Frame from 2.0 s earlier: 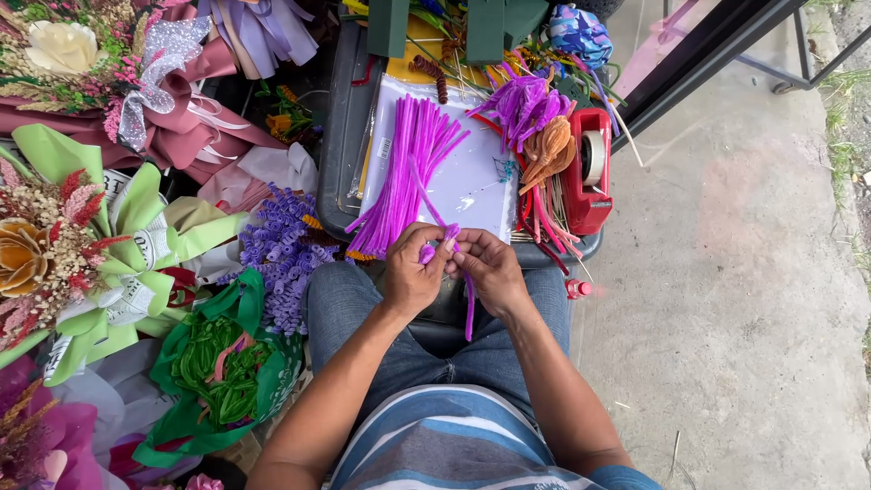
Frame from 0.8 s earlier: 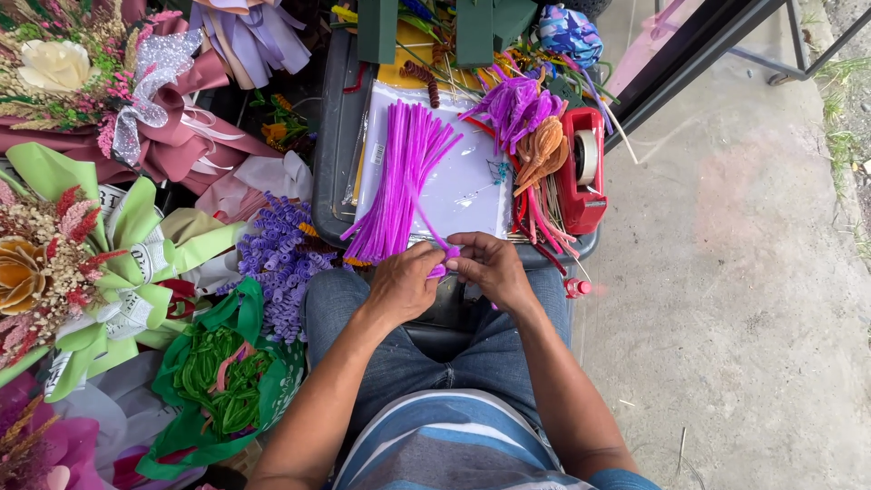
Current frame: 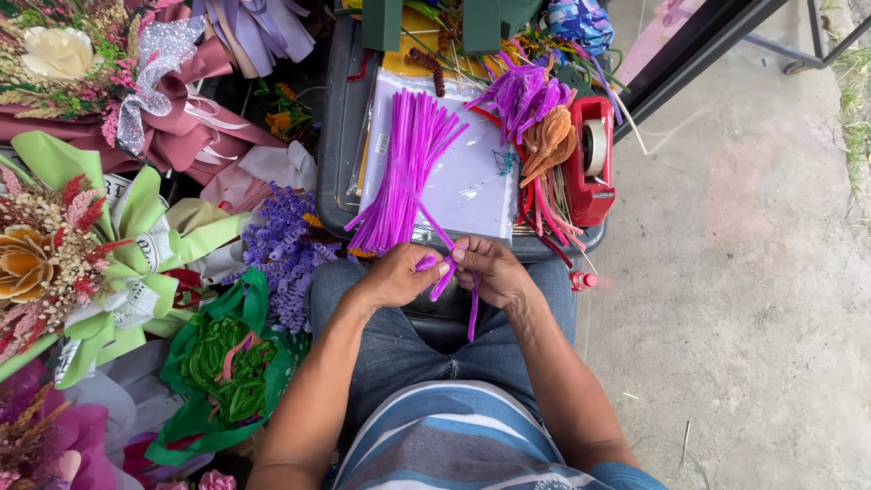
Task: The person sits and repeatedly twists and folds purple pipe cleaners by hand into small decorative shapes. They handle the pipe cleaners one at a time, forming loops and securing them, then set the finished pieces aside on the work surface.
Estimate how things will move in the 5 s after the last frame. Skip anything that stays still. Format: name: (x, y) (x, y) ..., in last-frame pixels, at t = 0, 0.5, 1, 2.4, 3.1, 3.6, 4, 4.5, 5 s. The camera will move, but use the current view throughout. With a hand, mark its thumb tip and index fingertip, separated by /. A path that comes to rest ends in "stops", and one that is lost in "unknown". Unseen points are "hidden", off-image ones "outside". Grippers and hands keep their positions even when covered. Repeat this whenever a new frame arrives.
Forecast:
folded purple pipe cleaner piece: (450, 260) (441, 264) (450, 259) (462, 251) (493, 252) (454, 252) (458, 250) (459, 252) (462, 257)
left hand: (443, 267)/(429, 285) (444, 224)/(470, 218) (454, 249)/(451, 247) (445, 238)/(452, 235) (393, 206)/(400, 205) (448, 237)/(456, 226) (456, 243)/(450, 237) (452, 248)/(450, 257) (458, 251)/(458, 264)
right hand: (453, 253)/(456, 252) (457, 273)/(456, 267) (457, 263)/(457, 261) (478, 258)/(480, 256) (510, 263)/(511, 260) (456, 243)/(456, 247) (462, 246)/(463, 248) (464, 251)/(467, 246) (468, 256)/(470, 249)

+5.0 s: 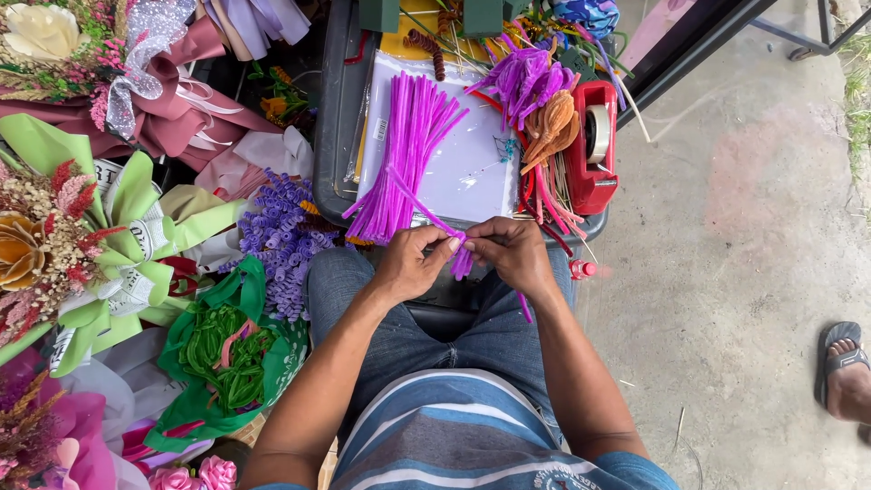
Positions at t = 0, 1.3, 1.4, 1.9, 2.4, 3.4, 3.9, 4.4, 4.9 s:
folded purple pipe cleaner piece: (461, 245) (456, 251) (453, 250) (447, 256) (466, 273) (465, 266) (468, 241) (468, 235) (465, 232)
left hand: (458, 239)/(457, 252) (458, 243)/(459, 250) (453, 242)/(454, 252) (450, 255)/(450, 267) (465, 279)/(461, 298) (466, 268)/(467, 288) (465, 240)/(473, 265) (465, 234)/(471, 241) (471, 245)/(470, 247)
right hand: (468, 244)/(470, 237) (465, 245)/(461, 238) (460, 253)/(456, 242) (527, 215)/(530, 211) (489, 184)/(480, 179) (524, 173)/(511, 176) (496, 182)/(479, 177) (467, 209)/(451, 225) (452, 211)/(438, 224)

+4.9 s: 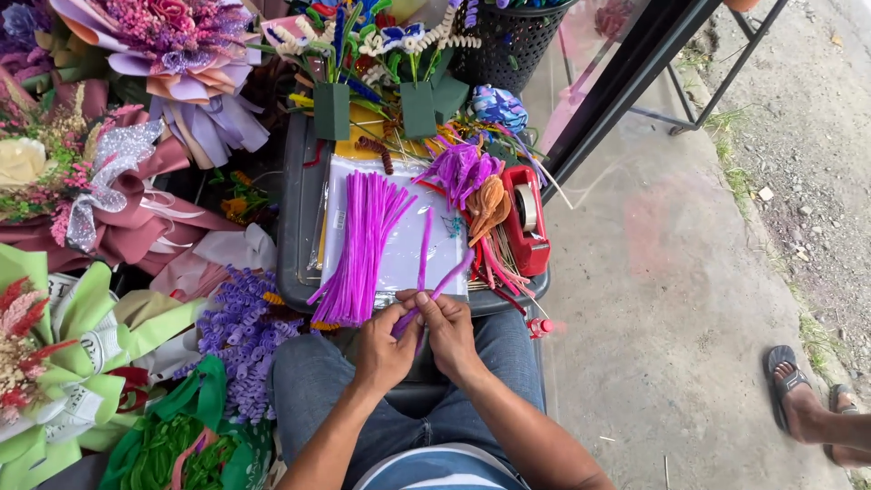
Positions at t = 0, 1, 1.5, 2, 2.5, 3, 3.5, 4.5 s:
folded purple pipe cleaner piece: (421, 304) (419, 322) (426, 315) (412, 314) (411, 312) (421, 310) stops
left hand: (426, 315)/(426, 317) (420, 330)/(428, 348) (424, 330)/(427, 335) (410, 316)/(416, 321) (409, 315)/(417, 316) (413, 318)/(419, 314) (412, 312)/(418, 312) (417, 321)/(416, 323)
right hand: (407, 287)/(395, 300) (418, 310)/(405, 324) (424, 307)/(413, 321) (407, 309)/(405, 312) (422, 322)/(415, 318) (423, 302)/(430, 316) (424, 309)/(415, 304) (422, 300)/(430, 321)

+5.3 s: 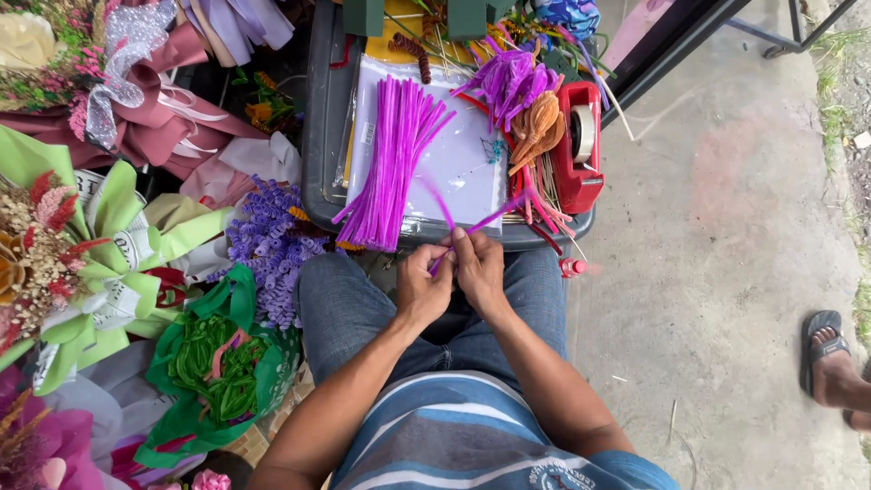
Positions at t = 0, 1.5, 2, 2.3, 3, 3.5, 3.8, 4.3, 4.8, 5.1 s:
folded purple pipe cleaner piece: (450, 242) (457, 233) (455, 228) (454, 230) (453, 240) (452, 240) (451, 233) (447, 224) (454, 229) (451, 231)
left hand: (448, 254)/(452, 252) (443, 254)/(443, 251) (440, 244)/(443, 251) (444, 252)/(443, 254) (448, 260)/(448, 255) (447, 265)/(448, 259) (447, 263)/(447, 262) (437, 248)/(439, 266) (441, 256)/(444, 269) (437, 262)/(436, 282)
right hand: (456, 228)/(444, 243) (455, 239)/(458, 244) (449, 236)/(452, 230) (449, 234)/(453, 232) (454, 249)/(456, 245) (453, 245)/(457, 243) (447, 238)/(453, 239) (452, 236)/(456, 233) (455, 250)/(457, 242) (451, 239)/(451, 237)

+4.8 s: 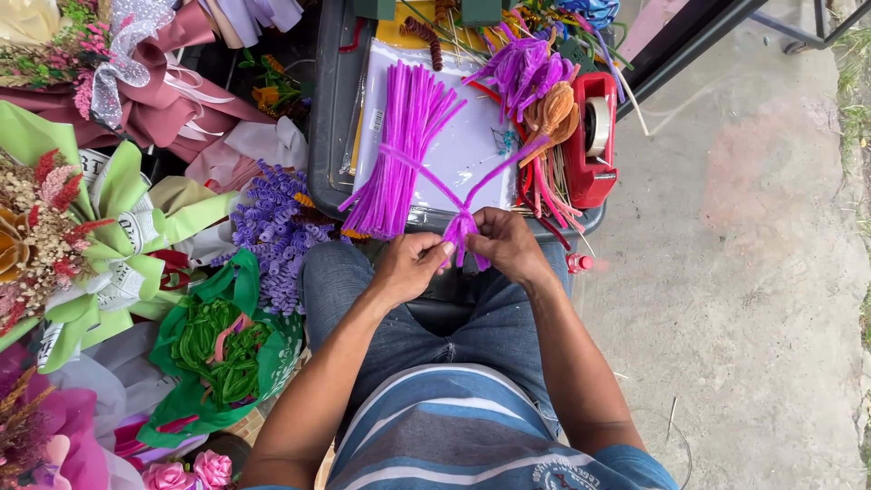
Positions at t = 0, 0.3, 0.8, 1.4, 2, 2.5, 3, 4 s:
left hand: (449, 246)/(452, 260) (444, 252)/(443, 273) (453, 251)/(454, 266) (451, 248)/(454, 262) (450, 252)/(441, 275) (460, 247)/(457, 271) (452, 241)/(452, 264) (449, 241)/(452, 261)
right hand: (463, 241)/(465, 233) (460, 230)/(460, 227) (459, 234)/(465, 230) (452, 224)/(460, 224) (463, 216)/(466, 226) (471, 216)/(469, 223) (466, 245)/(469, 233) (458, 246)/(463, 236)

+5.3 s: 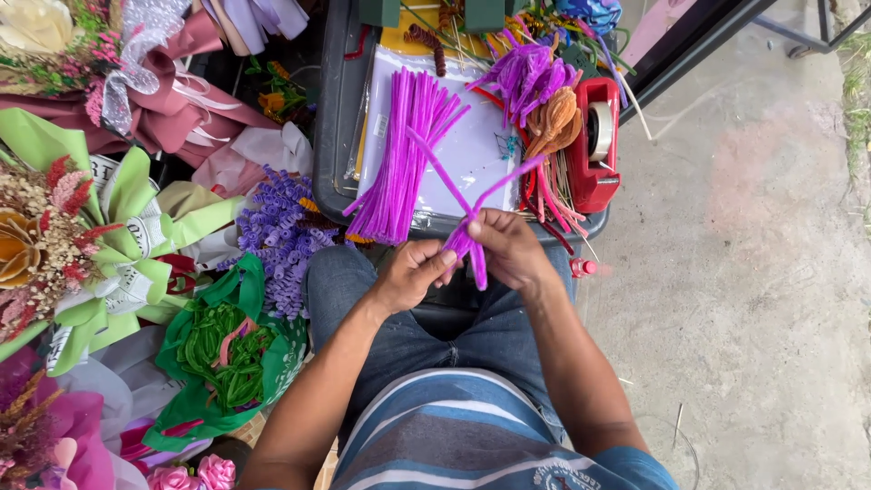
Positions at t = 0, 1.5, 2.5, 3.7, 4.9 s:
folded purple pipe cleaner piece: (468, 223) (468, 219) (468, 211) (465, 226) (462, 203)
left hand: (459, 250)/(451, 280) (445, 243)/(440, 267) (459, 236)/(464, 254) (439, 247)/(429, 272) (447, 232)/(444, 259)
right hand: (459, 219)/(461, 228) (482, 234)/(476, 230) (468, 220)/(473, 216) (471, 222)/(475, 228) (491, 198)/(492, 180)

